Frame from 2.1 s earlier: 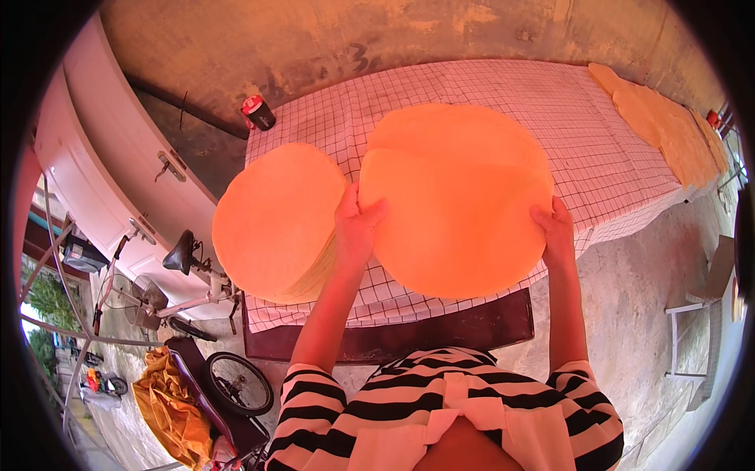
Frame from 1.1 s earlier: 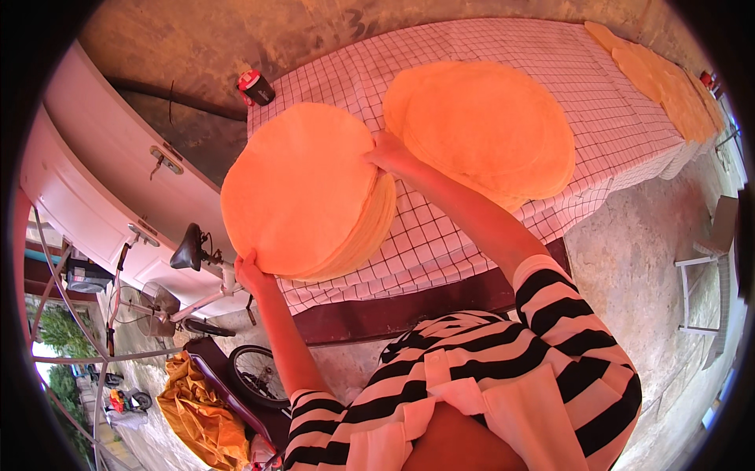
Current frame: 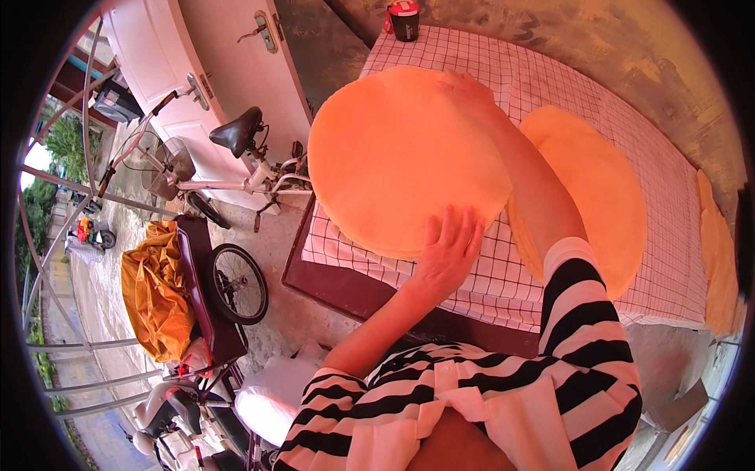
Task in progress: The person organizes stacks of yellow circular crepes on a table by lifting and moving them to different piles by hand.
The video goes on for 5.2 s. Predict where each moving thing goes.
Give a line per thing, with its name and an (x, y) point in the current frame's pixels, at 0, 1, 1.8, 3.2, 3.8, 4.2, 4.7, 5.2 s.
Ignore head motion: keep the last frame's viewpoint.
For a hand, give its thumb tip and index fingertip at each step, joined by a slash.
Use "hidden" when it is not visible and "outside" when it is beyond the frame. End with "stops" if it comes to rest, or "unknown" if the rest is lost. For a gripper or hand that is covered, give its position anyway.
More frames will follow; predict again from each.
left hand: (476, 255)/(476, 221) (357, 202)/(328, 192) (393, 248)/(407, 228) (382, 226)/(394, 212) (399, 250)/(394, 214) (395, 249)/(409, 228) (394, 226)/(409, 206) (389, 231)/(402, 214)
right hand: (439, 86)/(448, 73) (455, 80)/(459, 76) (447, 249)/(452, 218) (458, 226)/(447, 213) (448, 242)/(444, 215) (454, 251)/(460, 235) (442, 241)/(437, 248) (441, 237)/(436, 248)

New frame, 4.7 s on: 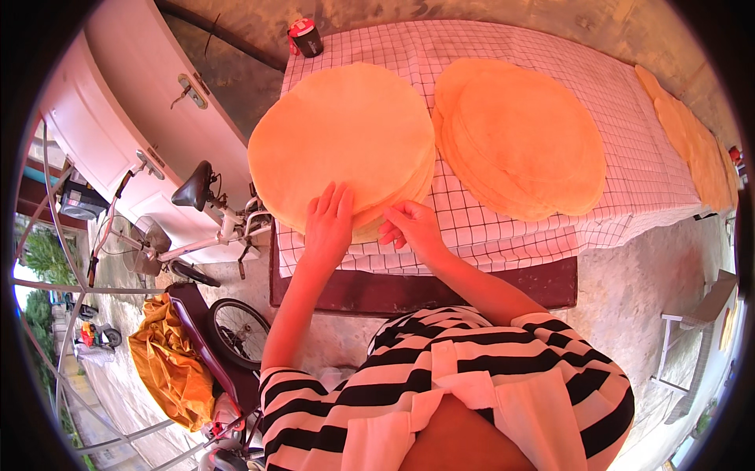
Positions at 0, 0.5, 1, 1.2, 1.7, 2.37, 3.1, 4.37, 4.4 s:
left hand: (340, 212)/(345, 189) (339, 219)/(343, 199) (358, 229)/(347, 203) (364, 224)/(347, 195) (363, 221)/(354, 197) (266, 163)/(244, 163) (254, 158)/(251, 157) (256, 159)/(251, 143) (257, 158)/(252, 142)
right hand: (386, 208)/(387, 218) (385, 205)/(385, 218) (384, 205)/(383, 216) (389, 202)/(389, 212) (430, 116)/(438, 119) (411, 121)/(426, 119) (408, 113)/(419, 110) (417, 125)/(427, 122) (418, 123)/(428, 120)

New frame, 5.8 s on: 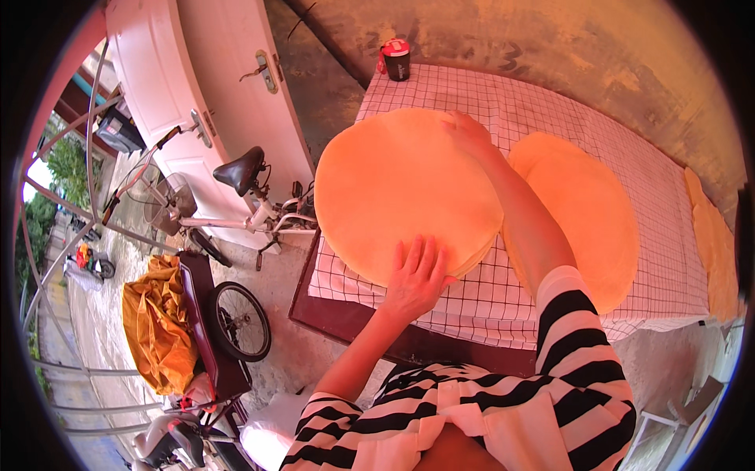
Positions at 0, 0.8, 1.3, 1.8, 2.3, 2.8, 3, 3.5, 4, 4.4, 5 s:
left hand: (454, 278)/(444, 248) (411, 285)/(398, 266) (356, 269)/(361, 255) (358, 266)/(364, 250) (386, 277)/(386, 257) (388, 270)/(389, 246) (378, 264)/(388, 246) (372, 267)/(382, 250) (359, 240)/(357, 220) (358, 250)/(369, 237) (324, 191)/(330, 174)
right hand: (447, 121)/(456, 110) (440, 148)/(444, 128) (458, 263)/(446, 236) (461, 247)/(456, 242) (453, 260)/(448, 242) (455, 246)/(444, 234) (451, 256)/(442, 244) (448, 274)/(447, 250) (438, 206)/(425, 193) (447, 266)/(441, 255) (428, 263)/(425, 247)

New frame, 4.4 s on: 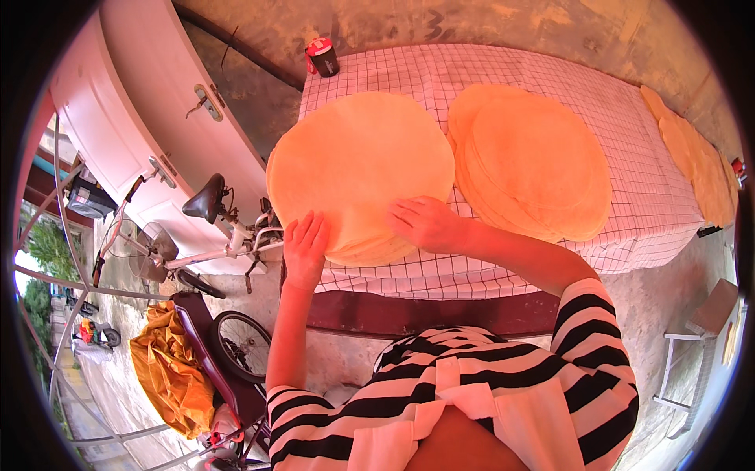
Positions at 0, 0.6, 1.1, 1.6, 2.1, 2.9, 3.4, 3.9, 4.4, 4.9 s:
left hand: (319, 238)/(325, 223) (277, 193)/(278, 176) (280, 203)/(282, 186) (280, 196)/(282, 177) (271, 196)/(276, 178) (427, 212)/(421, 183) (419, 211)/(413, 182) (421, 214)/(419, 187) (299, 219)/(273, 213) (302, 224)/(274, 220)
right hand: (403, 228)/(393, 219) (385, 231)/(377, 217) (377, 248)/(372, 237) (438, 149)/(456, 132) (430, 153)/(443, 139) (419, 153)/(427, 139) (413, 132)/(422, 115) (399, 131)/(407, 114) (389, 112)/(400, 109) (394, 107)/(402, 105)

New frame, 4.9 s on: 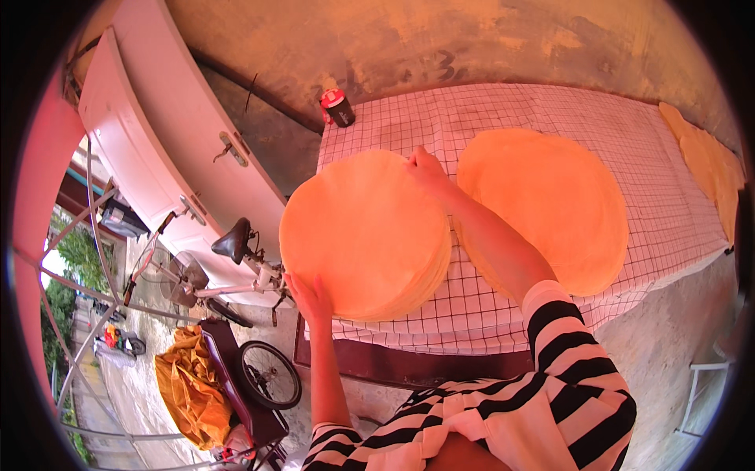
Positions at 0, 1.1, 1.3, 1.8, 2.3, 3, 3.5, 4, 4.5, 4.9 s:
bunch of round yellow crepes: (549, 210) (549, 210) (549, 210) (549, 210) (553, 210) (544, 194) (537, 198) (538, 194) (535, 189) (544, 143)
left hand: (316, 276)/(291, 270) (318, 290)/(297, 283) (314, 287)/(292, 281) (405, 303)/(395, 280) (546, 266)/(547, 257) (560, 256)/(558, 246) (558, 246)/(555, 242) (564, 248)/(561, 244) (564, 249)/(554, 242) (562, 157)/(558, 156)
right hand: (404, 163)/(413, 159) (395, 248)/(389, 225) (396, 287)/(387, 261) (537, 264)/(536, 254) (581, 253)/(576, 253) (575, 244)/(573, 245) (579, 245)/(574, 240) (573, 248)/(572, 238) (569, 240)/(566, 239) (572, 241)/(566, 235)

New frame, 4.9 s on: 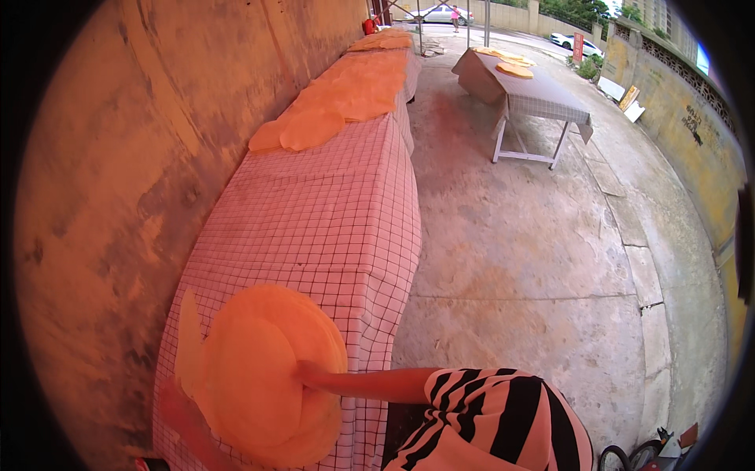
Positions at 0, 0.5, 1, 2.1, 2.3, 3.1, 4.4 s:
bunch of round yellow crepes: (206, 359) (248, 382) (255, 383) (273, 376) (275, 370) (244, 336) (272, 365)
left hand: (204, 388)/(205, 387) (293, 402)/(290, 402) (298, 398)/(290, 392) (320, 393)/(314, 385) (327, 383)/(319, 377) (269, 365)/(262, 367) (310, 389)/(304, 382)
right hand: (292, 376)/(288, 376) (289, 380)/(285, 380) (296, 376)/(295, 376) (337, 344)/(339, 343) (333, 353)/(335, 354) (342, 307)/(337, 310) (322, 349)/(323, 354)

